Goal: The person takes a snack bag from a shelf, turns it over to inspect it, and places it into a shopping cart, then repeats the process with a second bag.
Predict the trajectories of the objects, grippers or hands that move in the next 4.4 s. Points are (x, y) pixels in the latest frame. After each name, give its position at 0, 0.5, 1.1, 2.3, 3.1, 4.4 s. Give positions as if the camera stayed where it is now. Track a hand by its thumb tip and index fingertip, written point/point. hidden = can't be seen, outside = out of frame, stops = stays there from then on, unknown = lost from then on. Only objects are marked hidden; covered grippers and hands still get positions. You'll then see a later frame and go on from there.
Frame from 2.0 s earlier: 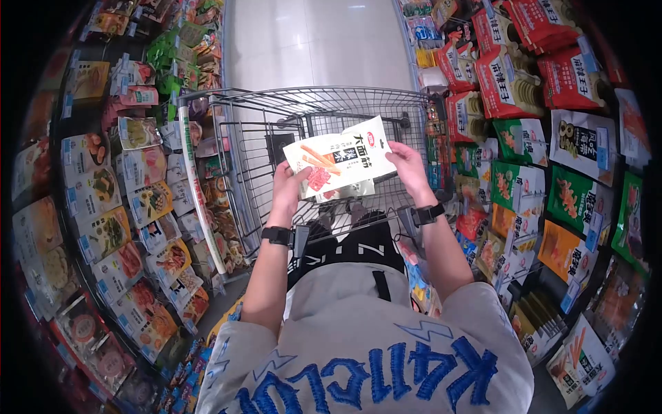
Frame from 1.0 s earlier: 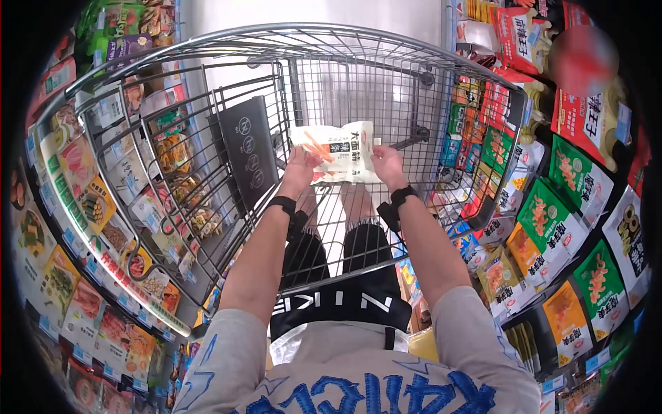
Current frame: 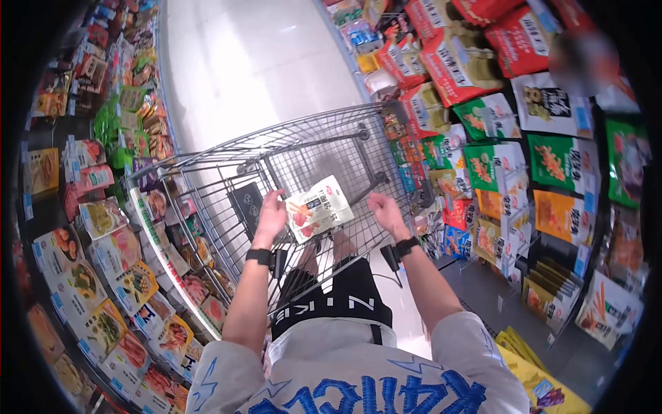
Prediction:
white snack bag with green stripe: (607, 308) (607, 308) (607, 308) (612, 329) (573, 342) (577, 339)
left hand: (282, 202)/(282, 191) (307, 243)/(310, 228) (505, 324)/(510, 310) (602, 328)/(602, 322) (550, 357)/(553, 346) (551, 350)/(556, 333)
right hand: (371, 202)/(370, 196) (412, 290)/(410, 280) (497, 328)/(498, 317) (586, 346)/(590, 341) (539, 364)/(544, 352) (543, 367)/(552, 357)

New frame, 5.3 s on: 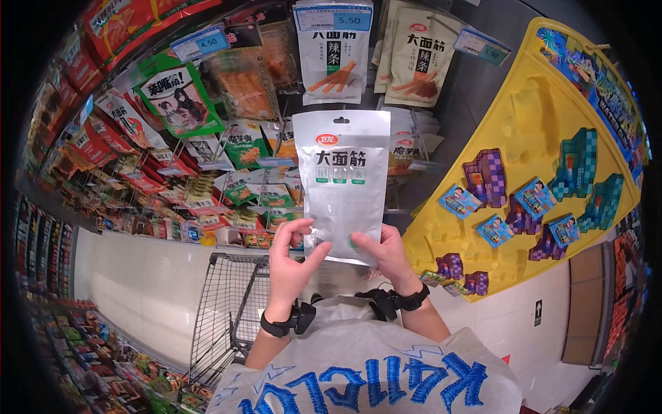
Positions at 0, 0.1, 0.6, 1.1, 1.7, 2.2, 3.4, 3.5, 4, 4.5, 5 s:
white snack bag with green stripe: (343, 186) (341, 186) (323, 175) (329, 187) (333, 191) (344, 237) (357, 248) (360, 252) (335, 263) (248, 334) (206, 370)
left hand: (328, 248)/(309, 224) (336, 249)/(321, 226) (323, 250)/(312, 216) (318, 235)/(321, 223) (324, 232)/(321, 218) (325, 242)/(321, 227) (315, 239)/(334, 238) (312, 242)/(335, 239) (293, 286)/(311, 273) (245, 359)/(242, 345) (215, 403)/(211, 390)
right hand: (356, 237)/(349, 229) (356, 240)/(349, 231) (366, 242)/(345, 219) (368, 215)/(369, 192) (356, 228)/(353, 215) (357, 241)/(356, 225) (387, 239)/(373, 225) (398, 234)/(376, 224) (369, 260)/(349, 262) (282, 322)/(269, 325) (224, 372)/(216, 360)

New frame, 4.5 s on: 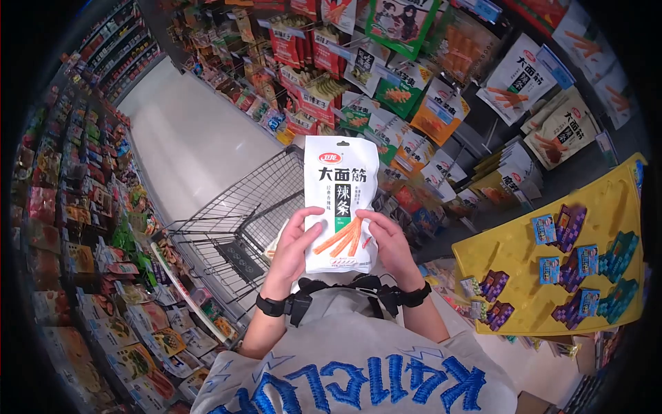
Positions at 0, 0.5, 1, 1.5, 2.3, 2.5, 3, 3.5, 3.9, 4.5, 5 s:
white snack bag with green stripe: (340, 204) (252, 213) (200, 227) (244, 224) (274, 235) stops
left hand: (317, 223)/(324, 211) (212, 255)/(219, 241) (189, 264)/(188, 255) (217, 238)/(220, 237) (267, 246)/(256, 242) (269, 248)/(257, 243) (270, 250)/(260, 247) (272, 247)/(272, 243) (268, 261)/(269, 254) (331, 244)/(333, 234) (427, 178)/(429, 169)
right hand: (380, 216)/(358, 213) (262, 229)/(262, 213) (216, 237)/(215, 228) (254, 193)/(256, 189) (283, 219)/(283, 216) (289, 220)/(287, 217) (289, 220)/(290, 218) (293, 225)/(295, 224) (288, 239)/(291, 237) (346, 229)/(346, 224) (458, 176)/(455, 167)

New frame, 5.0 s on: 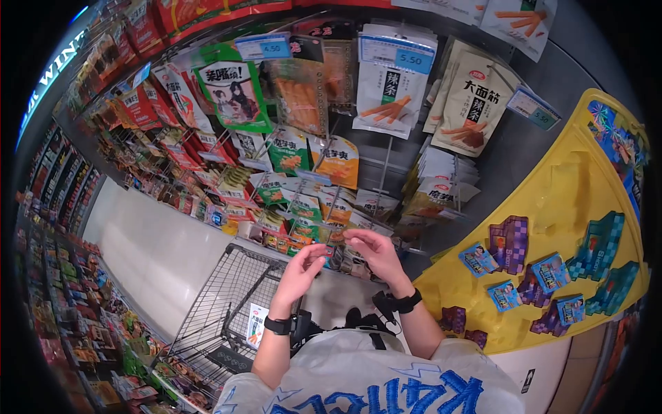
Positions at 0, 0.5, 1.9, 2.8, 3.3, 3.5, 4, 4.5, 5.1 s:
white snack bag with green stripe: (391, 85) (391, 85) (387, 93) (385, 132) (371, 167) (369, 171) (380, 180) (368, 172) (372, 167)
left hand: (323, 260)/(325, 247) (373, 162)/(367, 142) (375, 136)/(361, 112) (351, 182)/(359, 172) (347, 214)/(343, 192) (345, 213)/(334, 186) (349, 223)/(343, 205) (330, 212)/(341, 205) (335, 210)/(336, 195)
right hand: (354, 243)/(348, 233) (400, 158)/(417, 141) (384, 123)/(389, 118) (393, 198)/(391, 184) (363, 225)/(365, 212) (374, 226)/(368, 218) (372, 233)/(368, 204) (381, 215)/(399, 189) (375, 227)/(374, 213)

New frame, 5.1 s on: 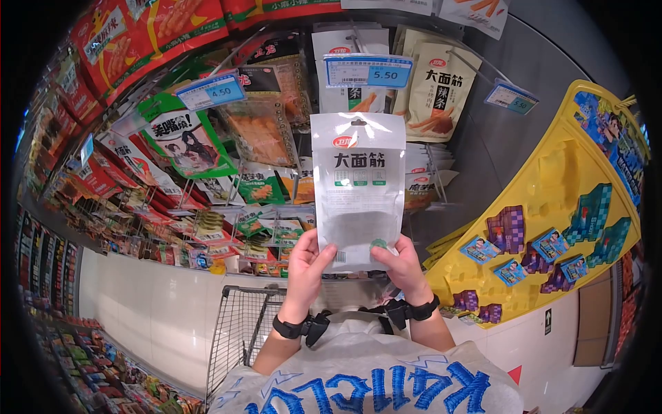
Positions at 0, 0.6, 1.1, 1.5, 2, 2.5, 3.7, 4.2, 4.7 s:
white snack bag with green stripe: (358, 193) (368, 183) (336, 188) (366, 193) (367, 192) (350, 288) (360, 245) (356, 223) (365, 226)
left hand: (332, 245)/(328, 228) (352, 254)/(340, 237) (327, 259)/(332, 230) (334, 252)/(342, 231) (341, 247)/(334, 229) (336, 259)/(326, 244) (289, 271)/(329, 240) (285, 291)/(327, 229) (306, 291)/(332, 232)
right hand: (375, 249)/(369, 234) (375, 251)/(369, 235) (387, 239)/(381, 226) (383, 239)/(379, 228) (381, 238)/(381, 220) (371, 262)/(369, 245) (438, 252)/(384, 227) (449, 266)/(393, 225) (440, 262)/(395, 226)

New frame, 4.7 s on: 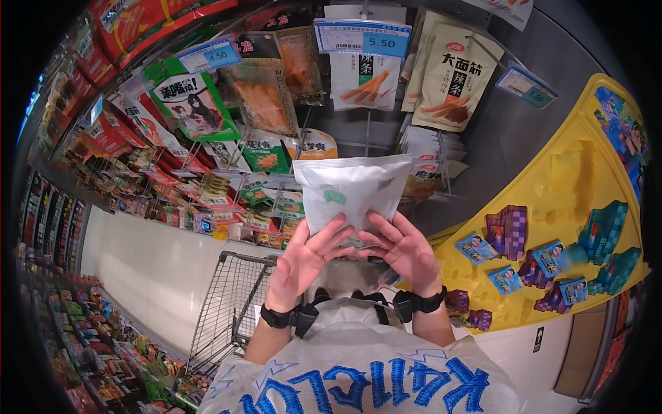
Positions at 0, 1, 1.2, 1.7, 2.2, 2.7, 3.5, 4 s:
white snack bag with green stripe: (352, 202) (228, 331) (200, 366) (209, 400) (208, 362) (244, 341) (245, 328) (245, 326)
left hand: (277, 259)/(319, 205) (203, 358)/(227, 339) (208, 385)/(204, 369) (196, 409)/(203, 385) (219, 375)/(216, 369) (253, 353)/(253, 352) (251, 339)/(244, 338) (249, 344)/(249, 340)
right hand: (427, 253)/(387, 207) (282, 321)/(265, 316) (246, 359)/(235, 356) (204, 353)/(201, 341) (212, 336)/(211, 331) (246, 321)/(248, 319) (254, 311)/(256, 308) (256, 309)/(262, 303)

